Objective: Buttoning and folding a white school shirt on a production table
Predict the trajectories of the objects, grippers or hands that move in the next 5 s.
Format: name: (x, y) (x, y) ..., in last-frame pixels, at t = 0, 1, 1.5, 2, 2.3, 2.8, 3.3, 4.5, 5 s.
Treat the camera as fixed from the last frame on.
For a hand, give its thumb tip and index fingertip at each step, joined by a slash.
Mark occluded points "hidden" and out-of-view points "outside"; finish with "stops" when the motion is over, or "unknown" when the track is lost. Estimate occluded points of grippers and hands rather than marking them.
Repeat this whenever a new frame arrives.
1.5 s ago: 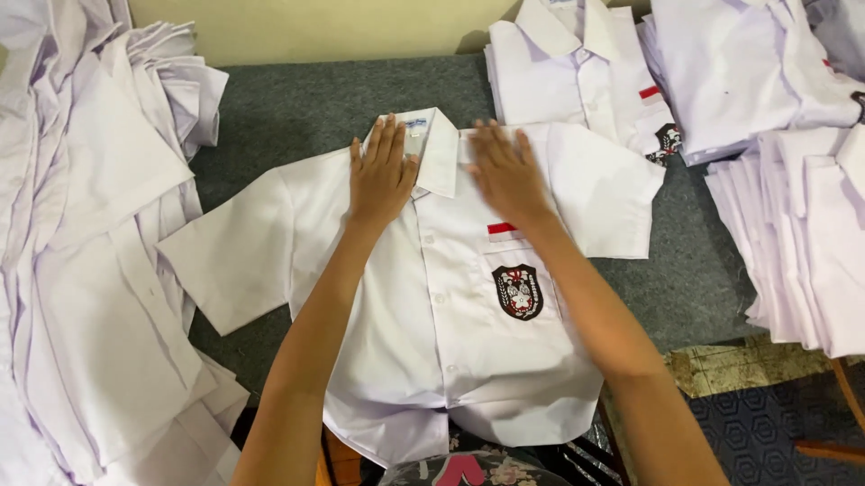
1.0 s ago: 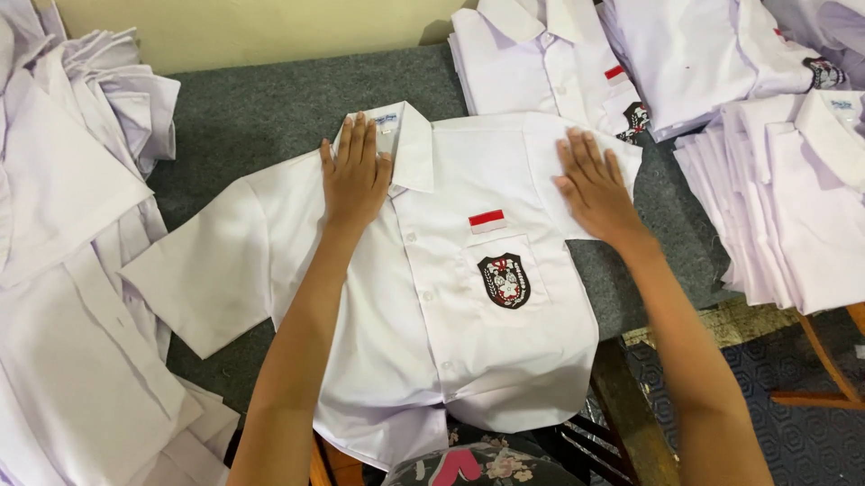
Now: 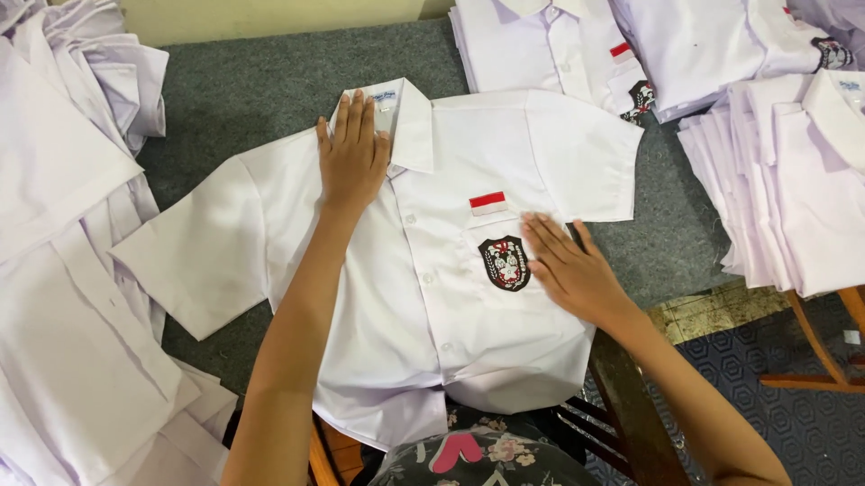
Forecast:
left hand: (382, 134)/(372, 102) (376, 145)/(371, 109) (355, 301)/(350, 258) (283, 351)/(254, 319) (295, 350)/(285, 367) (303, 373)/(276, 370) (289, 376)/(274, 359) (283, 341)/(264, 342) (281, 344)/(256, 362)
right hand: (527, 265)/(520, 226) (494, 294)/(475, 263) (453, 307)/(430, 272) (504, 372)/(510, 370) (500, 343)/(484, 327) (504, 340)/(487, 329) (497, 337)/(490, 325) (500, 303)/(501, 307) (604, 251)/(604, 240)

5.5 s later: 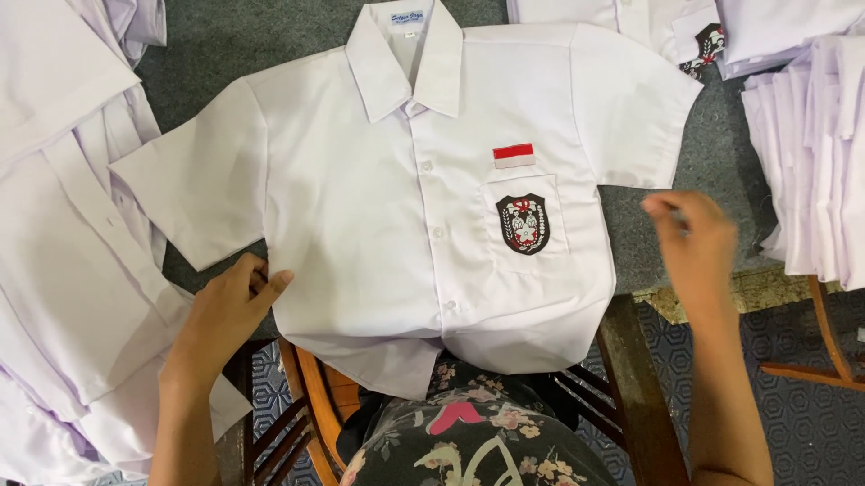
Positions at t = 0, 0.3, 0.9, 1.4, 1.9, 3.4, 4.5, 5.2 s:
white short-sleeved school shirt: (434, 212) (434, 212) (434, 212) (434, 212) (434, 212) (431, 213) (331, 211) (402, 170)
left hand: (287, 272)/(264, 298) (290, 272)/(270, 281) (291, 273)/(270, 282) (288, 275)/(260, 297) (287, 274)/(266, 297) (594, 40)/(593, 36) (186, 119)/(193, 90) (222, 80)/(233, 96)
right hand: (649, 206)/(649, 197) (581, 228)/(578, 225) (550, 256)/(554, 254) (665, 218)/(662, 212) (642, 212)/(639, 190) (582, 296)/(587, 296) (302, 357)/(315, 315) (467, 244)/(460, 204)

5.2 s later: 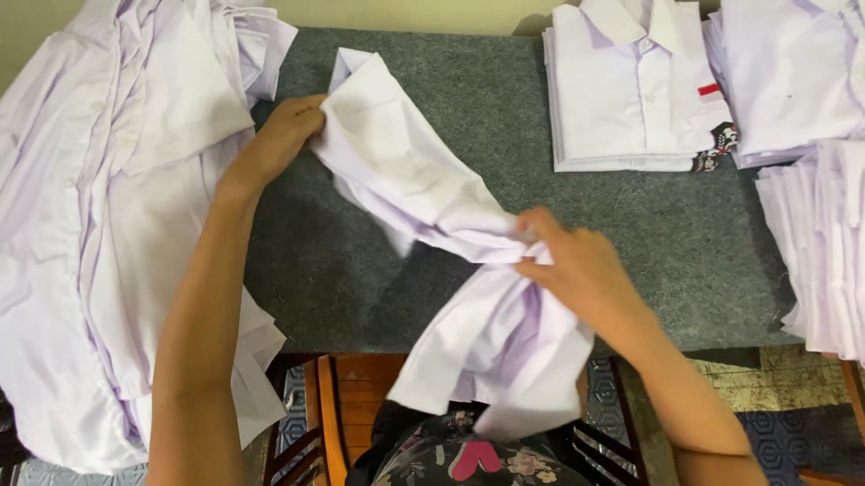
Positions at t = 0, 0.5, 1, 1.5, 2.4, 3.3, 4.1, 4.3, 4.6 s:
white short-sleeved school shirt: (453, 216) (467, 259) outside (516, 75) (507, 183) (503, 190) (493, 205) (491, 218) (491, 222)
left hand: (327, 131)/(332, 143) (332, 223)/(328, 220) (348, 3)/(348, 16) (326, 101)/(325, 86) (331, 288)/(333, 311) (331, 360)/(374, 355) (310, 298)/(284, 318) (310, 315)/(278, 336) (315, 313)/(287, 323)
right hand: (509, 280)/(505, 245) (532, 303)/(537, 280) unknown

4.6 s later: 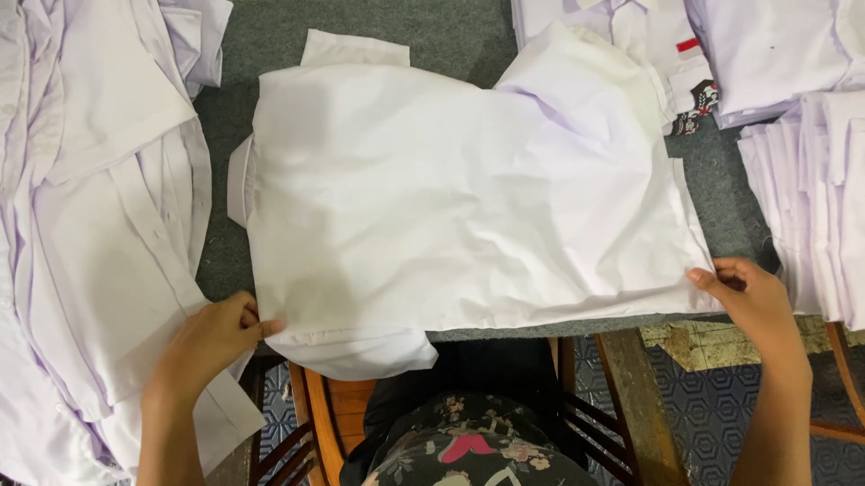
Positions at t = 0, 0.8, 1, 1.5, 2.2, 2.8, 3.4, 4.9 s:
white short-sleeved school shirt: (462, 205) (466, 207) (455, 213) (449, 201) (460, 175) (457, 165) (456, 185) (460, 184)
left hand: (280, 317)/(252, 329) (263, 31)/(242, 46) (264, 45)/(259, 87) (294, 44)/(286, 60) outside outside (277, 25)/(274, 22) (331, 6)/(317, 17)
right hand: (692, 273)/(707, 269) (603, 15)/(593, 12) (568, 32)/(576, 32) (572, 18)/(581, 19) outside outside (697, 26)/(708, 42) outside

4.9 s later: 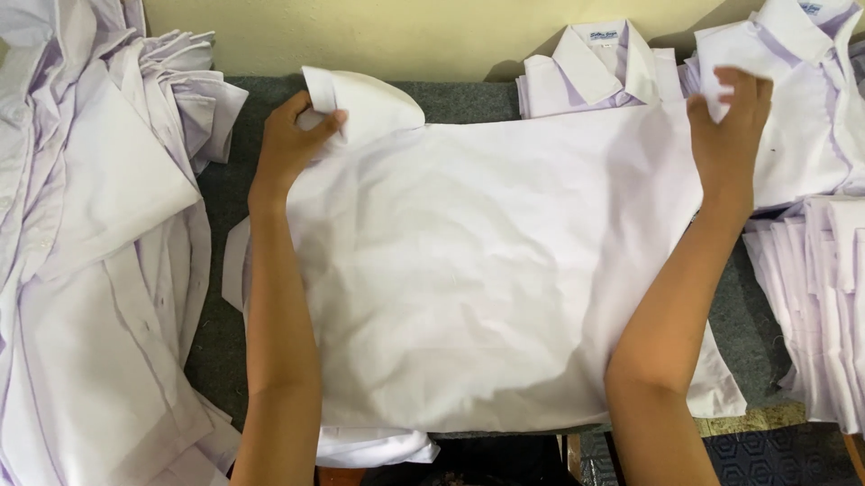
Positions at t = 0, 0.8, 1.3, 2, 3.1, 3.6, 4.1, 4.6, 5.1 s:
left hand: (343, 112)/(328, 118) (304, 92)/(301, 88) (317, 122)/(300, 83) (360, 133)/(352, 108) (365, 129)/(359, 104) (360, 131)/(357, 105) (359, 131)/(357, 106) (359, 133)/(358, 108) (353, 129)/(356, 111)
right hand: (693, 100)/(708, 75) (388, 86)/(408, 66) (400, 75)/(414, 39) (346, 112)/(351, 96) (547, 190)/(545, 158) (665, 160)/(676, 134) (678, 104)/(707, 127) (716, 181)/(722, 178) (702, 326)/(713, 321)

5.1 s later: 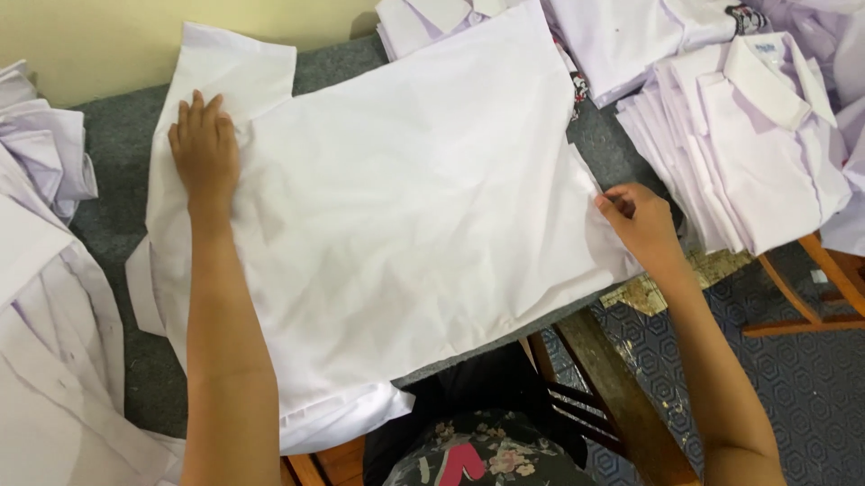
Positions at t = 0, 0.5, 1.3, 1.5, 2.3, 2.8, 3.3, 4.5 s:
left hand: (221, 116)/(220, 98) (216, 115)/(219, 102) (263, 174)/(279, 152) (352, 260)/(362, 230) (397, 348)/(386, 294) (405, 391)/(382, 321) (364, 339)/(366, 296) (355, 331)/(336, 287)
right hand: (600, 203)/(608, 196) (625, 219)/(631, 232) (627, 229)/(638, 246) (618, 229)/(634, 236) (613, 235)/(636, 260) (610, 237)/(640, 263) (511, 294)/(501, 282) (608, 267)/(591, 233)

